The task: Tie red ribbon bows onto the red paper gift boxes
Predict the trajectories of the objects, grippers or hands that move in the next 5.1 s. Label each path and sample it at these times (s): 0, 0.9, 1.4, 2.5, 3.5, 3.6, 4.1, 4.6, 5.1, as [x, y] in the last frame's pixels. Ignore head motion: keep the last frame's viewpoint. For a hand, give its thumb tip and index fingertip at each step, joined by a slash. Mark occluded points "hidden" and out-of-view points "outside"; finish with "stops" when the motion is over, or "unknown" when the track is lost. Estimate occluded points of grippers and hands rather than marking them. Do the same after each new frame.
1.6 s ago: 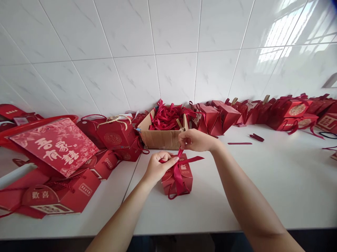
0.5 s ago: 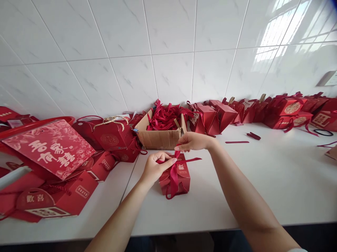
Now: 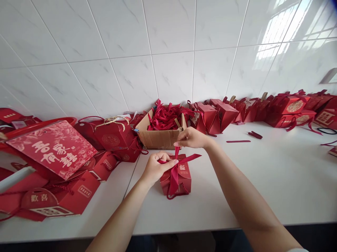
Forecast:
red gift box with red ribbon bow: [176, 178] [174, 178] [173, 180] [172, 180] [172, 180] [172, 180] [172, 180] [173, 180] [170, 183]
left hand: [177, 161]/[158, 164] [167, 151]/[173, 153] [176, 163]/[157, 164] [174, 159]/[157, 164] [176, 163]/[157, 164] [176, 163]/[156, 164] [177, 164]/[157, 163] [177, 164]/[158, 164] [161, 147]/[161, 163]
right hand: [173, 146]/[181, 149] [185, 164]/[189, 155] [193, 166]/[191, 163] [183, 157]/[178, 153] [180, 147]/[184, 147] [180, 146]/[183, 146] [180, 142]/[184, 143] [180, 141]/[184, 142] [194, 187]/[180, 165]

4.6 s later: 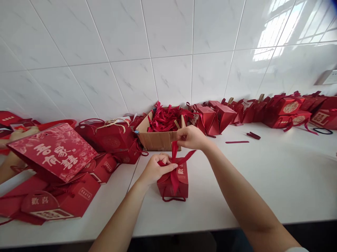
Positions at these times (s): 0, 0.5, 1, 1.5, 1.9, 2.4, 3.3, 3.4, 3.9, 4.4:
red gift box with red ribbon bow: [174, 181] [171, 183] [168, 192] [182, 160] [182, 153] [183, 153] [186, 157] [186, 155] stops
left hand: [177, 165]/[159, 165] [162, 148]/[161, 164] [160, 148]/[161, 166] [164, 150]/[164, 157] [174, 153]/[171, 159] [179, 163]/[175, 169] [187, 170]/[184, 176] [187, 170]/[184, 176] [183, 168]/[178, 174] [180, 172]/[173, 175]
right hand: [180, 142]/[184, 143] [195, 187]/[180, 166] [188, 213]/[167, 185] unknown

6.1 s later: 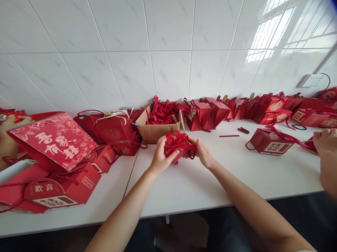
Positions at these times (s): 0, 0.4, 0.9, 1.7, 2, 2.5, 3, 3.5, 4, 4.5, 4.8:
red gift box with red ribbon bow: [178, 147] [176, 150] [176, 160] [178, 165] stops
left hand: [178, 151]/[172, 137] [174, 146]/[174, 140] [173, 145]/[175, 148] [180, 150]/[178, 148] [180, 152]/[179, 152] [181, 153]/[180, 153] [183, 156]/[178, 155] [184, 155]/[177, 157] [183, 155]/[177, 157] [173, 144]/[172, 149] [172, 146]/[175, 147]
right hand: [198, 137]/[182, 138] [193, 140]/[178, 140] [188, 142]/[186, 150] [191, 146]/[187, 143] [192, 146]/[189, 142] [195, 149]/[191, 142] [192, 148]/[189, 143] [193, 145]/[190, 143] [193, 144]/[192, 144] [190, 143]/[188, 140] [189, 143]/[190, 149]

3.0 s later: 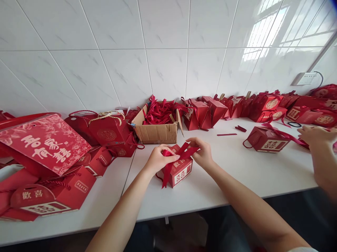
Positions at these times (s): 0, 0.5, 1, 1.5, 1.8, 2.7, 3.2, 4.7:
red gift box with red ribbon bow: [177, 168] [177, 168] [178, 168] [177, 167] [177, 167] [178, 169] [177, 169] [223, 130]
left hand: [181, 156]/[175, 156] [181, 156]/[175, 158] [180, 156]/[175, 158] [170, 145]/[169, 149] [169, 146]/[172, 147] [164, 142]/[166, 152] [164, 141]/[166, 151] [164, 144]/[163, 147]
right hand: [190, 148]/[186, 143] [191, 145]/[188, 143] [191, 144]/[189, 144] [188, 143]/[186, 140] [187, 143]/[187, 149] [183, 157]/[174, 152] [191, 156]/[175, 146] [213, 136]/[233, 132]

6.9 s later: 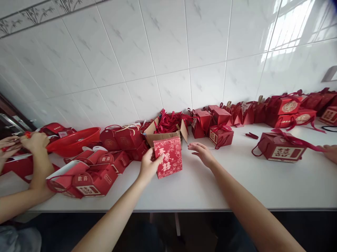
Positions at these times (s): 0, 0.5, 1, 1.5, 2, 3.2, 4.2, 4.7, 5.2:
triangular red floral gift box: [168, 157] [188, 154] [187, 155] [169, 161] stops
thin gold ribbon: hidden hidden hidden hidden [182, 132] [173, 120] [174, 117] [173, 124] [169, 122]
left hand: [165, 153]/[162, 149] [186, 152]/[181, 145] [184, 152]/[179, 141] [158, 144]/[160, 145] [163, 148]/[166, 147] stops
right hand: [193, 144]/[190, 145] [194, 144]/[193, 136] [193, 142]/[193, 144] [190, 145]/[188, 144] [177, 127]/[175, 127] [174, 119]/[177, 109] [176, 109]/[177, 99] [172, 109]/[169, 114] [170, 111]/[171, 113]

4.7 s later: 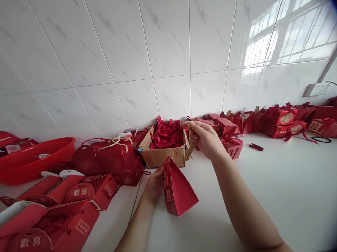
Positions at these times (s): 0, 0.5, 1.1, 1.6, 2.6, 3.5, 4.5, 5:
triangular red floral gift box: [177, 188] [177, 187] [177, 188] [177, 185] [181, 171] [181, 171] [181, 171] [182, 175]
thin gold ribbon: [191, 141] [188, 139] [199, 140] [190, 139] [181, 181] [180, 184] [176, 179] [181, 169]
left hand: [166, 167]/[168, 165] [166, 167]/[168, 164] [166, 166]/[169, 165] [166, 166]/[168, 164] [185, 177]/[188, 180] [182, 183]/[179, 191] [170, 171]/[167, 176] [173, 167]/[171, 163]
right hand: [191, 122]/[183, 127] [190, 125]/[188, 127] [201, 122]/[203, 124] [193, 126]/[193, 127] [185, 183]/[182, 184] [182, 188]/[182, 188] [182, 188]/[185, 185] [191, 172]/[191, 173]

